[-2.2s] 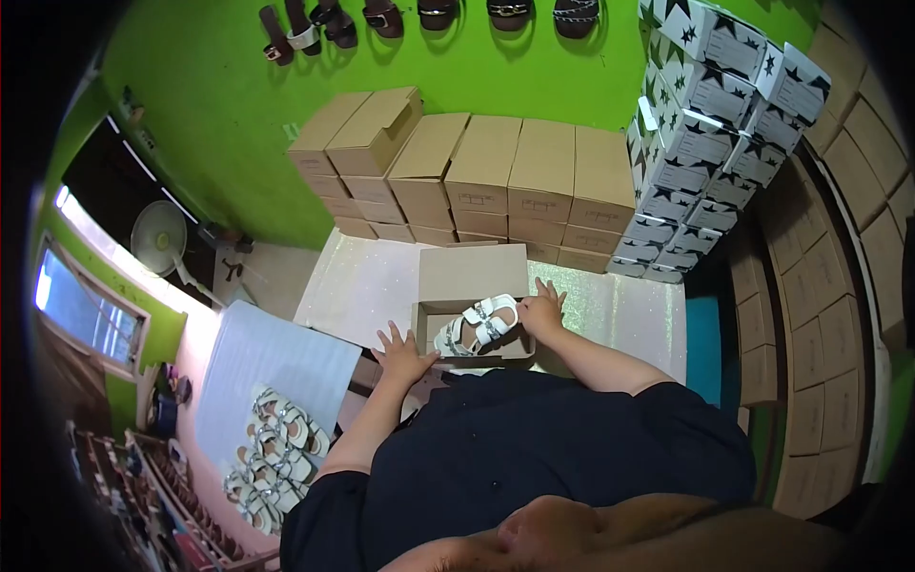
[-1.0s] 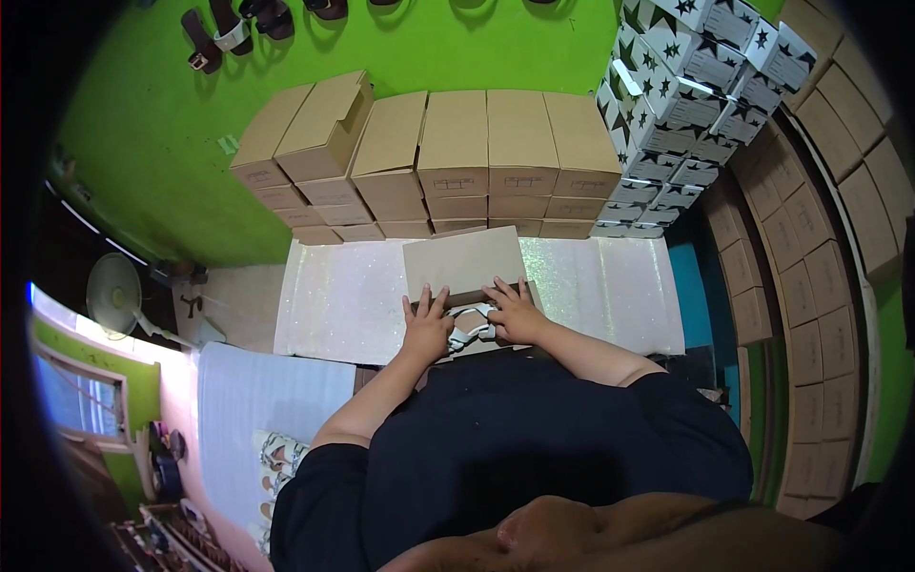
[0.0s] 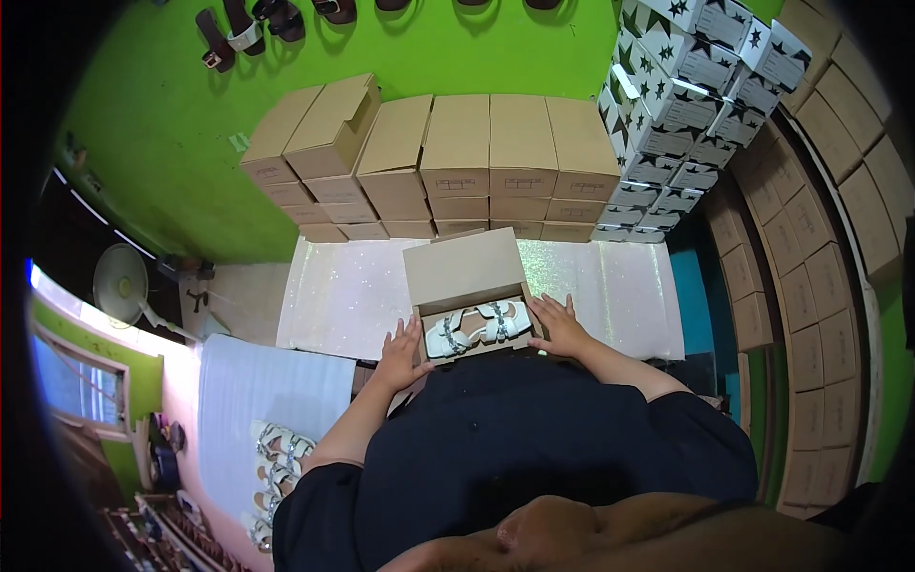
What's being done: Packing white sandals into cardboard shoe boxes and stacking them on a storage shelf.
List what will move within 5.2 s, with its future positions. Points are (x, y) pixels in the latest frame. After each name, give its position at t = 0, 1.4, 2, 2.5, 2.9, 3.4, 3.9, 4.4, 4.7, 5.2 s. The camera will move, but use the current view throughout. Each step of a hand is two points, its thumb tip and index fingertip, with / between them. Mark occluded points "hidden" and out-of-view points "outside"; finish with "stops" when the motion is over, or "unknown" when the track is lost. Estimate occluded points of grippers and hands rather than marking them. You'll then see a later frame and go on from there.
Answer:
brown cardboard shoe box: (472, 306) (473, 299) (477, 316) (478, 314) (476, 314) (472, 311) (456, 309) (422, 314) (411, 314) (474, 340)
right hand: (530, 343)/(532, 303) (542, 254)/(521, 252) (545, 285)/(529, 277) unknown

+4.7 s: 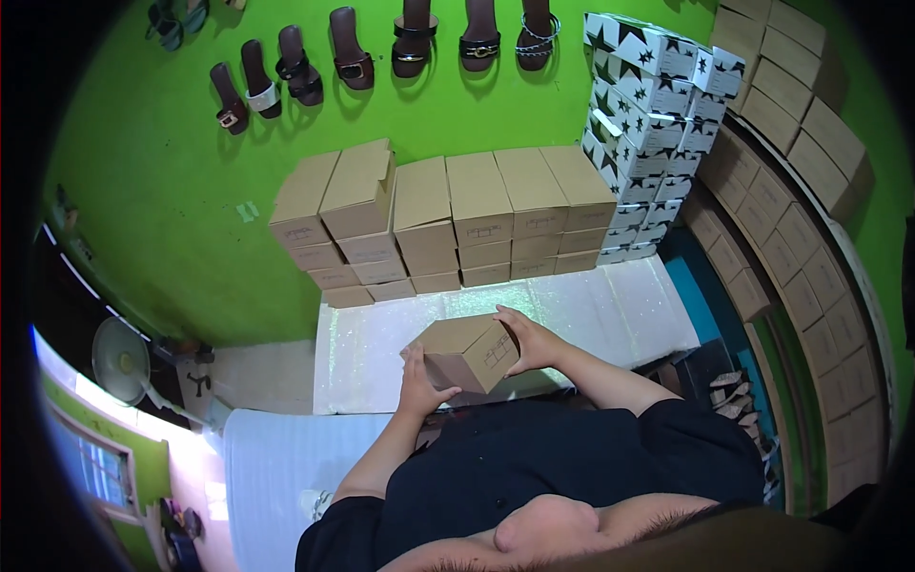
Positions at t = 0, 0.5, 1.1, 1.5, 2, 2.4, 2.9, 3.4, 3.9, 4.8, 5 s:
brown cardboard shoe box: (465, 353) (533, 360) (728, 380) (780, 366) (764, 338) (760, 331) (761, 331) stops
left hand: (455, 389)/(419, 345) (512, 394)/(508, 340) (654, 405)/(682, 355) (666, 412)/(687, 371) (632, 415)/(640, 374) (615, 413)/(617, 381) (623, 405)/(626, 376) (576, 386)/(576, 356) (471, 368)/(463, 339) (411, 388)/(390, 368) (409, 398)/(388, 380)
right hand: (509, 376)/(496, 316) (563, 388)/(567, 325) (721, 411)/(750, 368) (757, 395)/(782, 375) (749, 360)/(770, 344) (746, 353)/(765, 335) (755, 358)/(770, 336) (705, 360)/(723, 332) (586, 333)/(590, 296) (396, 254)/(365, 244) (382, 238)/(354, 224)

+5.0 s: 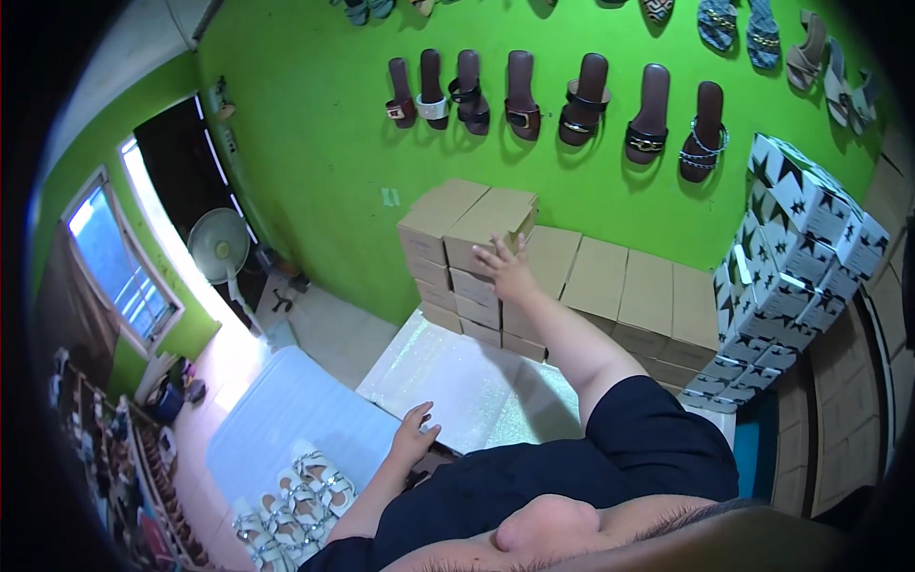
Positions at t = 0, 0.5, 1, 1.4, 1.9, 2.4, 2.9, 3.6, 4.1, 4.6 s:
brown cardboard shoe box: (489, 229) (496, 227) (495, 321) (527, 392) (534, 397) (516, 412) stops
left hand: (438, 429)/(430, 404) (446, 433)/(437, 408) (475, 404)/(460, 355) (486, 425)/(494, 369) (479, 428)/(496, 375) (467, 427)/(470, 394) (464, 425)/(457, 393) (483, 449)/(475, 427) (476, 450)/(466, 428) (463, 439)/(464, 418)
right hand: (491, 285)/(471, 260) (509, 266)/(493, 243) (521, 378)/(502, 368) (547, 426)/(545, 382) (588, 381)/(580, 371) (553, 417)/(545, 413) (547, 412)/(543, 413) (541, 401)/(533, 371) (566, 417)/(561, 395) (563, 432)/(568, 402)

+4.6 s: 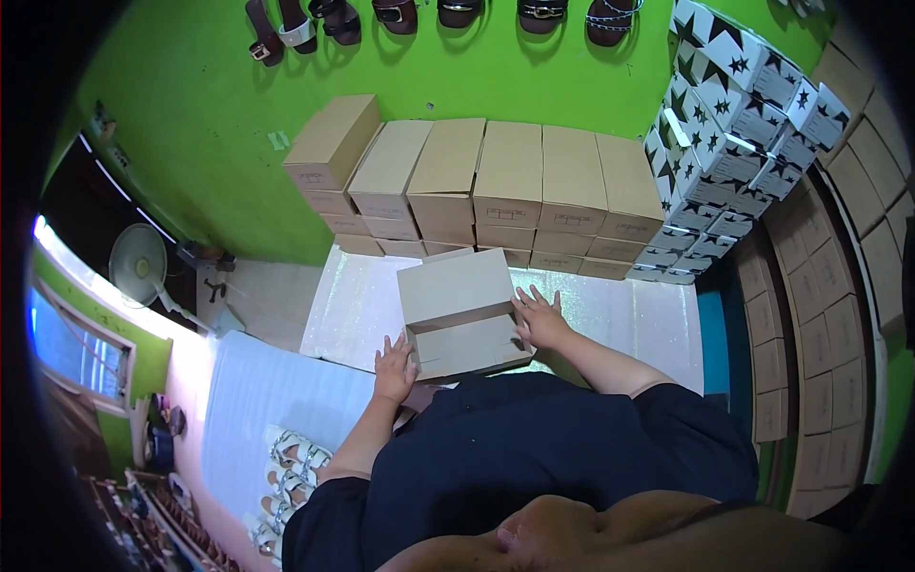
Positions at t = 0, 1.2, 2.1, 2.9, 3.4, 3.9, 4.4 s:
pair of white sandals: (299, 448) (299, 448) (299, 448) (308, 450) (320, 422) (426, 324) (454, 346)
left hand: (417, 368)/(411, 344) (424, 392)/(397, 365) (317, 495)/(278, 483) (326, 514)/(290, 500) (326, 483)/(285, 463) (373, 433)/(332, 403) (434, 405)/(396, 374)
right hand: (516, 332)/(514, 299) (506, 342)/(497, 311) (338, 449)/(322, 422) (303, 435)/(303, 420) (312, 401)/(313, 392) (417, 312)/(414, 306) (461, 339)/(443, 326)

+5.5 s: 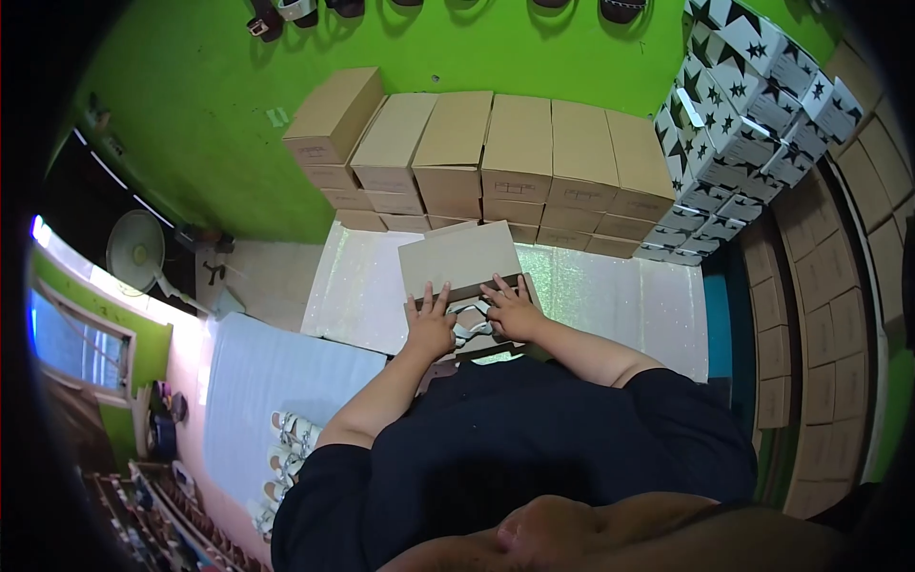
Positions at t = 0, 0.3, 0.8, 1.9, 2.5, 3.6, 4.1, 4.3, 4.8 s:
left hand: (453, 331)/(454, 325) (446, 331)/(449, 321) (448, 334)/(448, 329) (439, 362)/(418, 316) (430, 349)/(416, 317) (405, 327)/(376, 295) (463, 348)/(451, 299) (464, 345)/(453, 301) (460, 344)/(453, 307)
right hand: (496, 324)/(493, 320) (496, 325)/(494, 320) (497, 327)/(492, 321) (523, 341)/(525, 294) (516, 317)/(520, 280) (534, 276)/(518, 268) (534, 279)/(517, 271) unknown

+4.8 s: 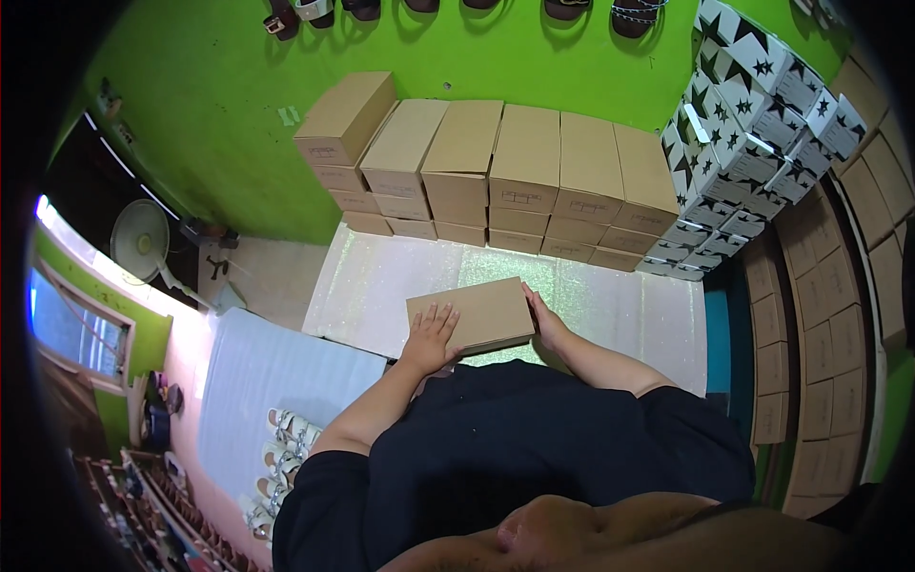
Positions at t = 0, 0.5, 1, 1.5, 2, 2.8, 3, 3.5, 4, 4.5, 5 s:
brown cardboard shoe box: (472, 317) (463, 313) (428, 311) (402, 320) (485, 350) (747, 499) (756, 500) (760, 466) (761, 457) stops
left hand: (461, 349)/(456, 313) (446, 350)/(437, 309) (398, 332)/(393, 307) (407, 360)/(386, 311) (446, 379)/(447, 325) (628, 445)/(658, 424) (633, 449)/(663, 431) (607, 444)/(634, 425) (580, 438)/(601, 418) (579, 442)/(601, 425) (580, 446)/(602, 428)
right hand: (535, 291)/(520, 284) (525, 316)/(513, 278) (470, 332)/(447, 277) (439, 352)/(428, 294) (527, 383)/(537, 313) (712, 535)/(756, 520) (723, 530)/(760, 521) (740, 490)/(764, 484) (742, 472)/(766, 474) (743, 470)/(770, 473) (723, 477)/(756, 475)

